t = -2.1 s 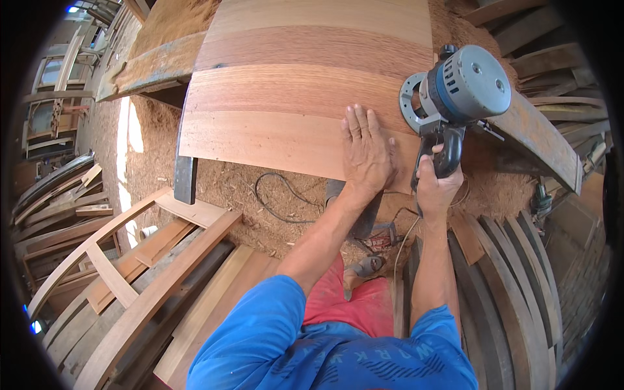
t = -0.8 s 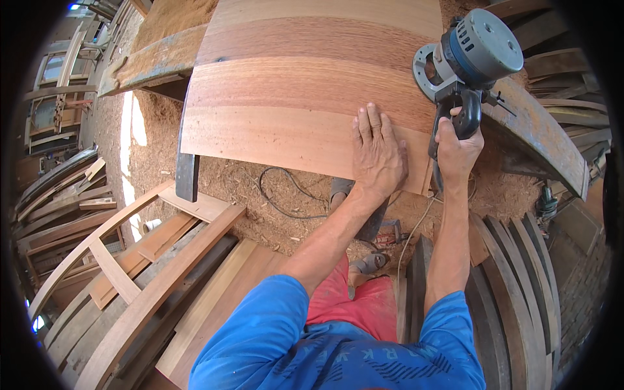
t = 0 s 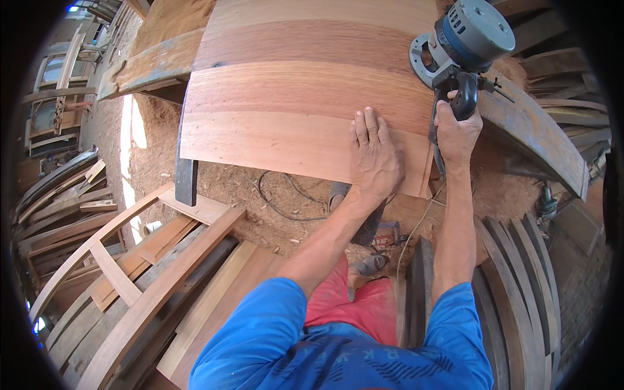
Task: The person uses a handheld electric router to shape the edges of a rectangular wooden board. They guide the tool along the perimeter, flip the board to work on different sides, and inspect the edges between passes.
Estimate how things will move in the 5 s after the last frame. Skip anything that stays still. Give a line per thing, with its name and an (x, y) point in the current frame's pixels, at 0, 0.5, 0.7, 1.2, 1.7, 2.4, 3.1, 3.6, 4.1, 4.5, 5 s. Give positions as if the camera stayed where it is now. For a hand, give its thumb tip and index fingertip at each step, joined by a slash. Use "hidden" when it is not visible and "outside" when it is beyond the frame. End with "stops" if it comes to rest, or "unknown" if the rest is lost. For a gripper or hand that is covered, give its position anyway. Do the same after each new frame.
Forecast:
grey and blue electric router: (462, 49) (463, 120) (459, 149) (465, 63) (464, 42) (461, 31) (465, 52) (466, 95) (461, 29) (459, 17) (456, 9)
left hand: (398, 147)/(377, 118) (399, 142)/(375, 114) (401, 139)/(375, 110) (400, 112)/(372, 83) unknown
right hand: (442, 101)/(448, 96) (429, 184)/(437, 176) (420, 210)/(429, 201) (437, 125)/(445, 118) (442, 101)/(449, 94) (443, 85)/(448, 79) (442, 113)/(450, 105) (434, 157)/(442, 150) (444, 83)/(449, 77) (444, 68)/(448, 62) (442, 51)/(445, 48)

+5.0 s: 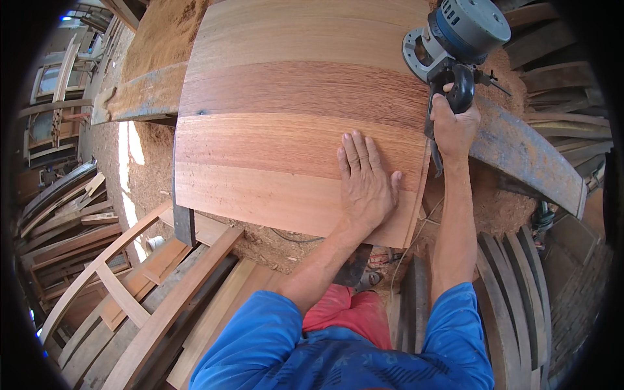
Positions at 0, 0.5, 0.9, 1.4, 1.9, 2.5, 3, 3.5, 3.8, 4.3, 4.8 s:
grey and blue electric router: (457, 45) (460, 69) (461, 140) (459, 57) (457, 32) (453, 20) (459, 60) (461, 116) (460, 52) (452, 15) (450, 11)
rectangular striped wooden board: (303, 110) (302, 110) (303, 110) (305, 103) (308, 102) stops
left hand: (398, 173)/(365, 139) (396, 171)/(364, 139) (396, 172)/(364, 138) (397, 122)/(363, 91) (400, 125)/(365, 92) (400, 126)/(365, 94) (399, 123)/(364, 93) (402, 123)/(363, 92) (402, 126)/(366, 94) (404, 132)/(365, 98) unknown
right hand: (437, 95)/(441, 92) (434, 132)/(441, 126) (421, 207)/(429, 199) (436, 121)/(442, 114) (438, 89)/(443, 83) (438, 67)/(442, 63) (434, 124)/(441, 117) (425, 182)/(434, 175) (438, 116)/(444, 108) (438, 69)/(441, 63) (437, 59)/(440, 54)

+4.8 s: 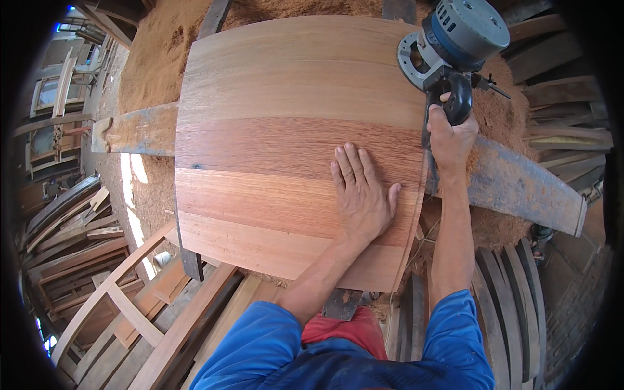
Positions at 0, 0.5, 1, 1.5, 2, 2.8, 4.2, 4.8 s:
grey and blue electric router: (453, 47) (451, 39) (459, 113) (458, 124) (454, 47) (447, 30) (463, 91) (448, 25)
right hand: (436, 106)/(440, 99) (434, 93)/(437, 88) (428, 176)/(436, 168) (426, 193)/(435, 185) (435, 106)/(440, 101) (435, 78)/(438, 75) (433, 163)/(441, 153) (437, 80)/(441, 73)

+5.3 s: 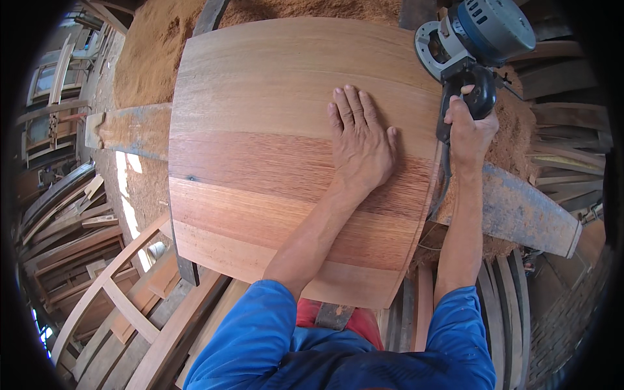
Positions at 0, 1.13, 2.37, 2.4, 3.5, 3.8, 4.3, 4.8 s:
grey and blue electric router: (474, 44) (480, 89) (550, 122) (555, 135) (425, 319) (406, 306) (399, 285) (390, 271)
rectangular striped wooden board: hidden (300, 160) (305, 158) (307, 157) (327, 199) (343, 223) (374, 233) (387, 242)
right hand: (455, 98)/(459, 91) (447, 158)/(458, 146) (531, 174)/(535, 158) (533, 188)/(538, 170) (419, 319)/(416, 322) (401, 308)/(400, 310) (397, 285)/(395, 289) (387, 276)/(386, 277)

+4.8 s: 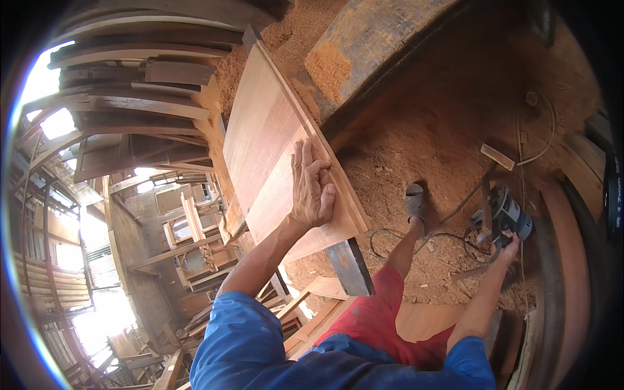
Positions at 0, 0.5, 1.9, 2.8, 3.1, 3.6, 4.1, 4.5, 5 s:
rectangular striped wooden board: (281, 161) (283, 158) (295, 154) (258, 232) (204, 258) (186, 256) (172, 258) (168, 259) (163, 267)
left hand: (332, 184)/(325, 159) (334, 188)/(322, 151) (333, 254)/(338, 253) (271, 292)/(274, 282) (208, 288)/(210, 277) (190, 277)/(196, 268) (178, 271)/(185, 264) (173, 266)/(181, 259) (166, 258)/(175, 253)
right hand: (515, 232)/(512, 233) (493, 245)/(490, 246) (414, 162)/(421, 154) (370, 261)/(366, 255) (240, 308)/(251, 310) (200, 275)/(206, 282) (178, 272)/(177, 278) (168, 293)/(173, 261) (131, 290)/(128, 260)

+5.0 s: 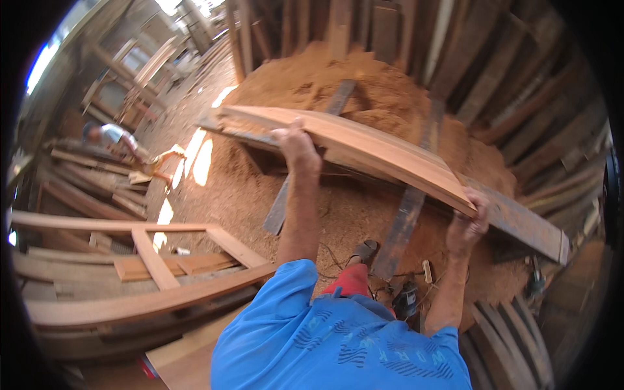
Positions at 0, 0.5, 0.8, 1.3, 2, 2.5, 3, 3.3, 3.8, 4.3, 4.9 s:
rectangular striped wooden board: (356, 151) (359, 85) (359, 69) (368, 81) (384, 146) (376, 140) (386, 124) (394, 97) (392, 72) (394, 78) (390, 78)
left hand: (295, 118)/(287, 118) (302, 56)/(267, 59) (292, 47)/(284, 47) (264, 69)/(260, 70) (233, 92)/(239, 85) (230, 85)/(236, 78) (241, 82)/(243, 72) (268, 63)/(267, 61) (279, 54)/(284, 53) (294, 74)/(302, 72) (312, 84)/(314, 84)
right hand: (459, 205)/(467, 195) (521, 128)/(519, 121) (527, 111)/(527, 117) (527, 151)/(524, 138) (460, 160)/(465, 160) (454, 159)/(464, 165) (461, 142)/(477, 143) (473, 121)/(480, 127) (485, 102)/(490, 108) (484, 108)/(483, 116) (485, 116)/(484, 128)

